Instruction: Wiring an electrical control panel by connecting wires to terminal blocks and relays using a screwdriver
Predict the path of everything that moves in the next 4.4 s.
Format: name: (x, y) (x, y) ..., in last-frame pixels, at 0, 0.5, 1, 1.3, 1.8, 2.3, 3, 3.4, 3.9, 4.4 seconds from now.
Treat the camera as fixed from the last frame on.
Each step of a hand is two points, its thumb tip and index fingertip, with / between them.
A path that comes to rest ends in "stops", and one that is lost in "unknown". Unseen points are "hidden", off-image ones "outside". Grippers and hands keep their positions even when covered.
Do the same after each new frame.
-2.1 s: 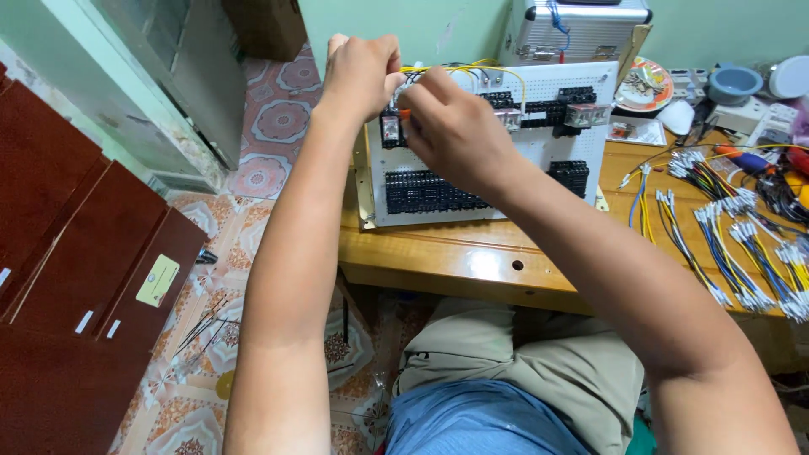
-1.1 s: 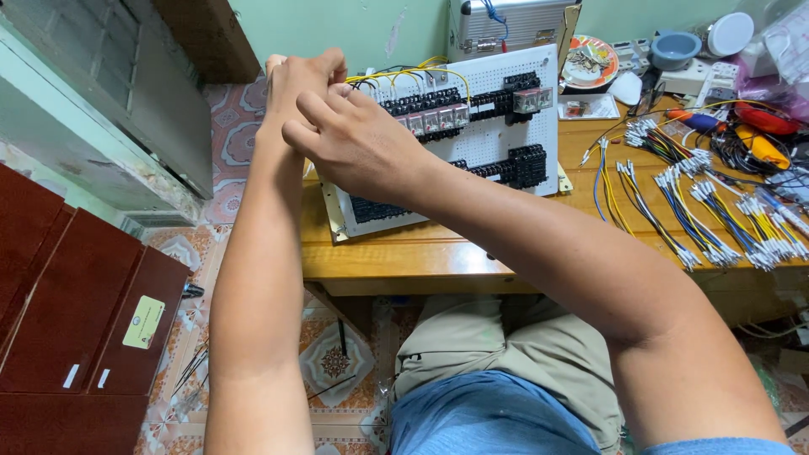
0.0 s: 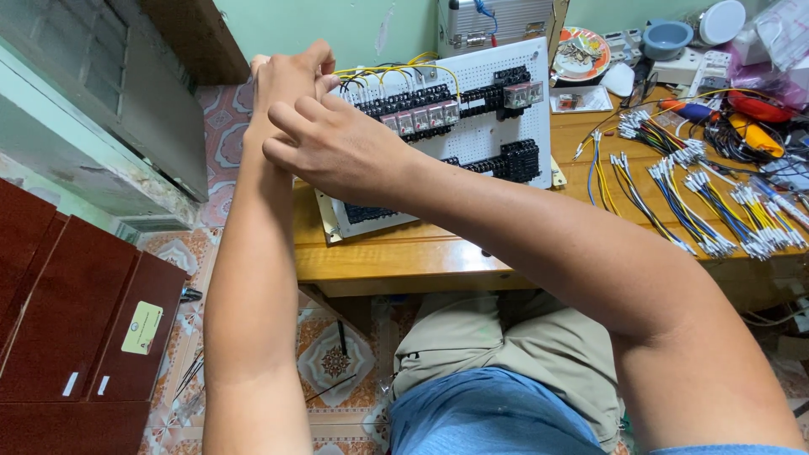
blue and orange screwdriver: hidden hidden hidden hidden hidden hidden hidden (462, 85) (437, 93) hidden
yellow wire with white ends: (365, 71) (363, 66) (363, 64) (363, 64) (362, 65) (364, 65) (371, 57) (400, 66) (410, 65) (411, 68)
left hand: (329, 78)/(323, 75) (330, 75)/(319, 71) (336, 69)/(321, 71) (334, 70)/(320, 73) (335, 68)/(320, 73) (336, 68)/(322, 72) (345, 66)/(331, 67) (400, 70)/(387, 67) (394, 58)/(387, 60) (395, 59)/(386, 60)
right hand: (294, 152)/(284, 149) (301, 132)/(291, 128) (311, 122)/(291, 119) (308, 126)/(288, 124) (319, 122)/(284, 119) (311, 126)/(291, 119) unknown

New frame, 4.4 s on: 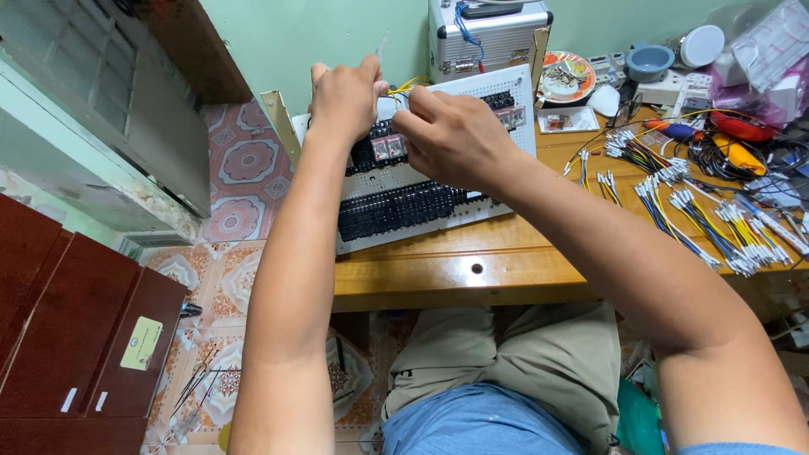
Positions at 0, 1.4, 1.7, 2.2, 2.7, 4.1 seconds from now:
yellow wire with white ends: (396, 91) (398, 73) stops
left hand: (380, 83)/(372, 84) (380, 72)/(368, 68) stops
right hand: (410, 130)/(416, 124) (400, 130)/(411, 115) (401, 129)/(406, 109) (406, 126)/(404, 106) (409, 115)/(412, 110) (413, 118)/(416, 118)

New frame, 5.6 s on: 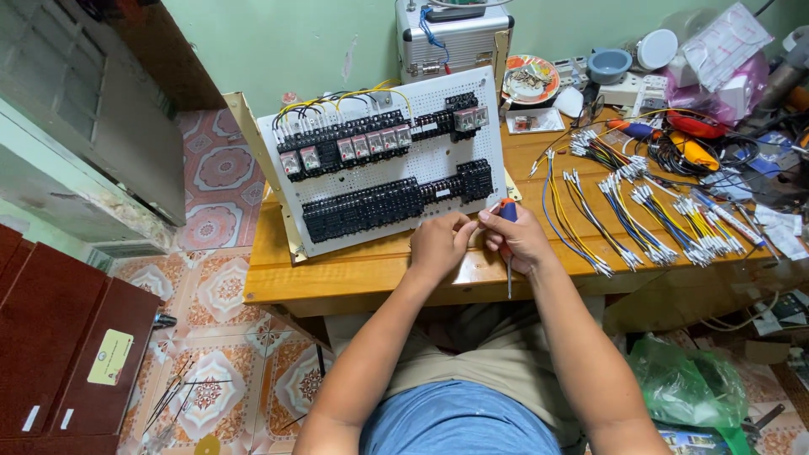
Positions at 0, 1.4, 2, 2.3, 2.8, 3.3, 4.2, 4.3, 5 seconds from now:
blue and orange screwdriver: (508, 233) (516, 235) (517, 235) (516, 235) (512, 236) (540, 257) (574, 295) (603, 294) (730, 272)
yellow wire with white ends: (478, 220) (460, 225) (466, 230) (465, 231) (463, 234) (474, 248) (493, 265) (513, 251) (671, 216)
left hand: (473, 227)/(469, 228) (430, 240)/(431, 227) (438, 247)/(440, 241) (438, 247)/(440, 242) (440, 250)/(439, 246) (441, 246)/(441, 243) (448, 254)/(438, 217) (446, 251)/(433, 214) (447, 254)/(443, 229)
right hand: (477, 215)/(486, 217) (491, 214)/(498, 216) (496, 211)/(504, 212) (494, 213)/(501, 213) (489, 218)/(493, 218) (512, 249)/(511, 242) (546, 294)/(545, 298) (572, 292)/(570, 294) (695, 255)/(699, 263)

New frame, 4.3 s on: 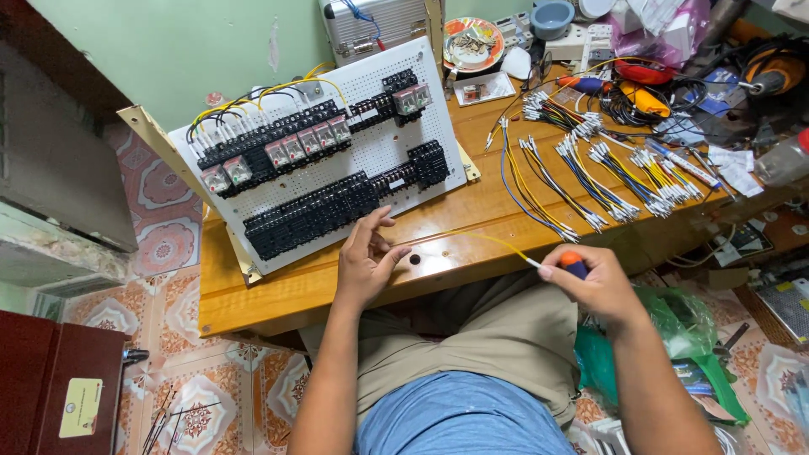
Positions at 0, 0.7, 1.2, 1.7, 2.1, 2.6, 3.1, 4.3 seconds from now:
blue and orange screwdriver: (573, 267) (693, 223) (671, 222) (650, 230) (654, 234) (673, 218) (637, 170) (654, 163)
yellow wire with white ends: (478, 235) (631, 174) (630, 177) (629, 173) (629, 173) (629, 173) hidden hidden
left hand: (409, 247)/(389, 209) (411, 249)/(403, 223) (412, 249)/(406, 228) (413, 249)/(408, 232) stops
right hand: (542, 269)/(541, 271) (658, 210)/(662, 217) (641, 210)/(652, 220) (645, 224)/(650, 225) (641, 223)/(645, 223) (644, 208)/(653, 204) (615, 181)/(621, 174) (623, 164)/(631, 167)

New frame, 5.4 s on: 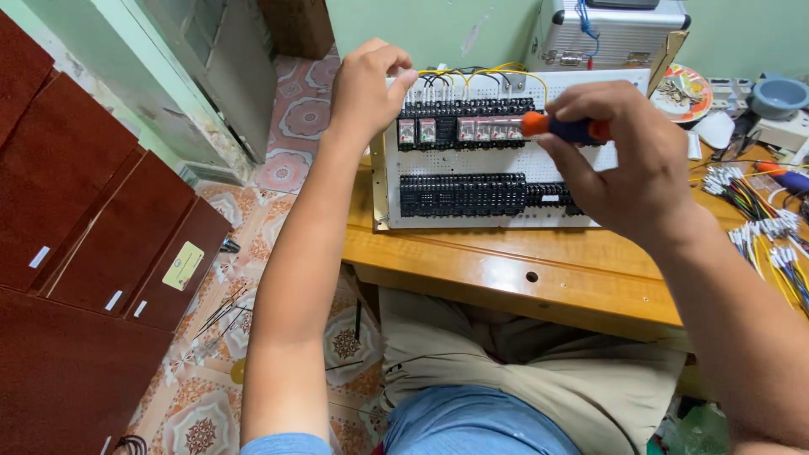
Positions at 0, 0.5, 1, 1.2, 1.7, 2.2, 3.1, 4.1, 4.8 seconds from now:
blue and orange screwdriver: (564, 128) (434, 110) hidden hidden hidden hidden hidden hidden (520, 33)
left hand: (412, 72)/(409, 67) (405, 87)/(397, 90) (403, 89)/(397, 93) (395, 92)/(393, 93) (391, 91)/(386, 89) (394, 80)/(387, 76) (396, 83)/(388, 79) (401, 79)/(389, 79) (410, 63)/(399, 61)
right hand: (545, 138)/(569, 118) (431, 116)/(438, 107) (407, 120)/(404, 112) (373, 129)/(392, 103) (383, 116)/(374, 113) (395, 109)/(388, 109) (394, 110)/(379, 100) (393, 103)/(379, 86) (498, 37)/(527, 21)

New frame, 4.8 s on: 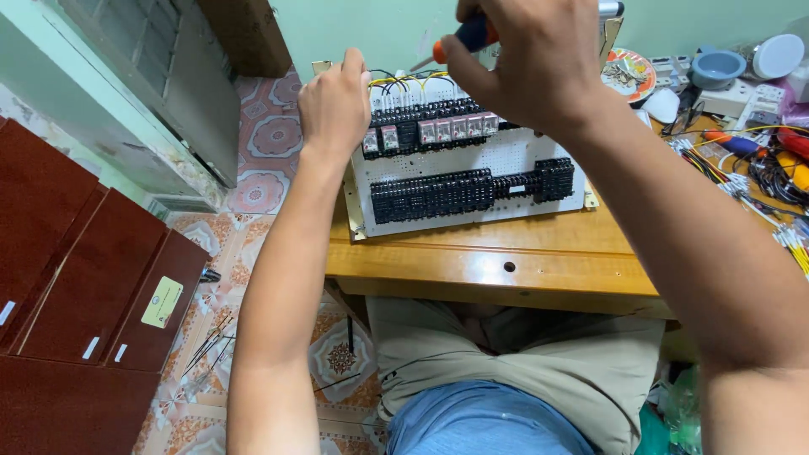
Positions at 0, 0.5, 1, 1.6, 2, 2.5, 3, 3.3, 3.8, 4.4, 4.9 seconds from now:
blue and orange screwdriver: (465, 38) (447, 91) (423, 110) hidden hidden hidden hidden hidden hidden hidden hidden
yellow wire with white ends: (391, 80) (408, 79) (403, 82) (401, 72) (399, 75) (397, 79) (395, 83) (396, 81) (397, 78) hidden hidden
left hand: (367, 75)/(355, 75) (399, 65)/(394, 76) (395, 70)/(392, 79) (393, 71)/(384, 77) (392, 68)/(381, 71) (385, 59)/(375, 62) stops
right hand: (445, 44)/(470, 26) (426, 90)/(449, 79) (419, 98)/(436, 95) (410, 101)/(398, 84) (412, 107)/(398, 111) (404, 105)/(403, 103) (414, 105)/(395, 73) (408, 103)/(392, 70) (411, 106)/(390, 73) (414, 109)/(385, 54) (407, 108)/(395, 75)

